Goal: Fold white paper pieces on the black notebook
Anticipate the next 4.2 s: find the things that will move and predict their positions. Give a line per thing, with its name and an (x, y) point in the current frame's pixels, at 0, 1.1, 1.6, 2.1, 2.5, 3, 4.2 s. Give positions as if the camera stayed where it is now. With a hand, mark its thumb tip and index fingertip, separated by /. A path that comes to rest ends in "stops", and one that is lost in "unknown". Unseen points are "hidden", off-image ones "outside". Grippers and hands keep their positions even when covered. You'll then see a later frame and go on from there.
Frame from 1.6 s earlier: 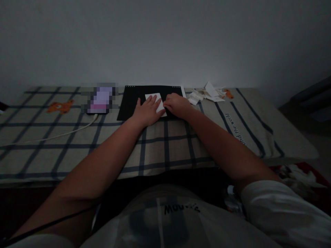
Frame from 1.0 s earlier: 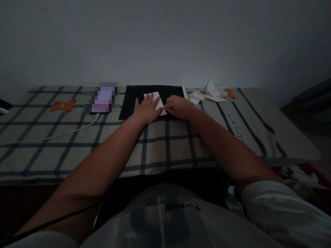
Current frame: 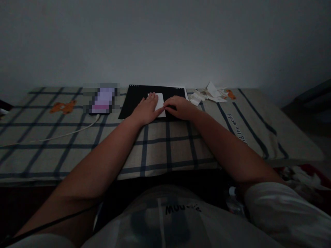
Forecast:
white folded paper sheet: (158, 105) (162, 101) (164, 96) (167, 93) (162, 97) (163, 98) (162, 102)
left hand: (162, 109)/(157, 96) (159, 103)/(160, 94) (165, 112)/(166, 107) (166, 112)/(167, 110) (159, 96)/(163, 96) (154, 100)/(157, 90) (163, 112)/(163, 108)
right hand: (166, 109)/(162, 110) (169, 102)/(167, 104) (178, 90)/(174, 92) (180, 90)/(177, 89) (173, 102)/(164, 97) (174, 103)/(166, 105) (173, 114)/(171, 112)

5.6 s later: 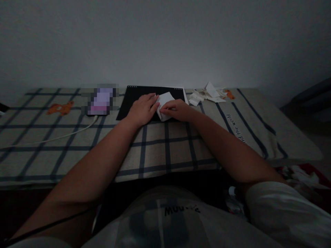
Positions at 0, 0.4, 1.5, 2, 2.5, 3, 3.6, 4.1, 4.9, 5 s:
right hand: (160, 111)/(162, 115) (168, 112)/(162, 107) (166, 111)/(160, 105) stops

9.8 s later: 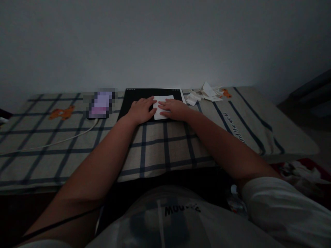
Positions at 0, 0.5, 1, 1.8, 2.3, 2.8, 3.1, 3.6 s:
left hand: (155, 108)/(155, 101) (155, 105)/(155, 99) (154, 100)/(155, 100) (155, 117)/(154, 99) (156, 116)/(154, 99) (156, 105)/(155, 101) (153, 100)/(154, 100) (152, 97)/(154, 94)

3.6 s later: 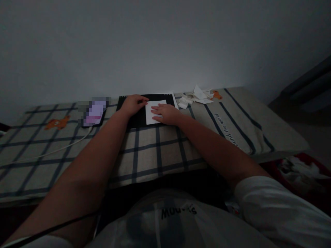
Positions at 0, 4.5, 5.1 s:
left hand: (146, 103)/(148, 100) (145, 110)/(146, 108) (144, 107)/(146, 106)

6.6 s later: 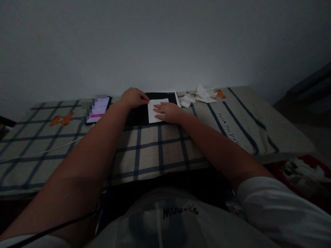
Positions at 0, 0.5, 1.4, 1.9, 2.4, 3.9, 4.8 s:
left hand: (146, 102)/(148, 100) (147, 102)/(148, 100) (147, 100)/(149, 96) (146, 98)/(150, 97) (146, 99)/(148, 95) (152, 114)/(154, 104) (152, 112)/(154, 107)
right hand: (155, 117)/(152, 111) (155, 117)/(152, 110) (155, 117)/(152, 110) (156, 117)/(152, 110) (155, 117)/(152, 110) (161, 113)/(158, 107) (160, 117)/(156, 113)

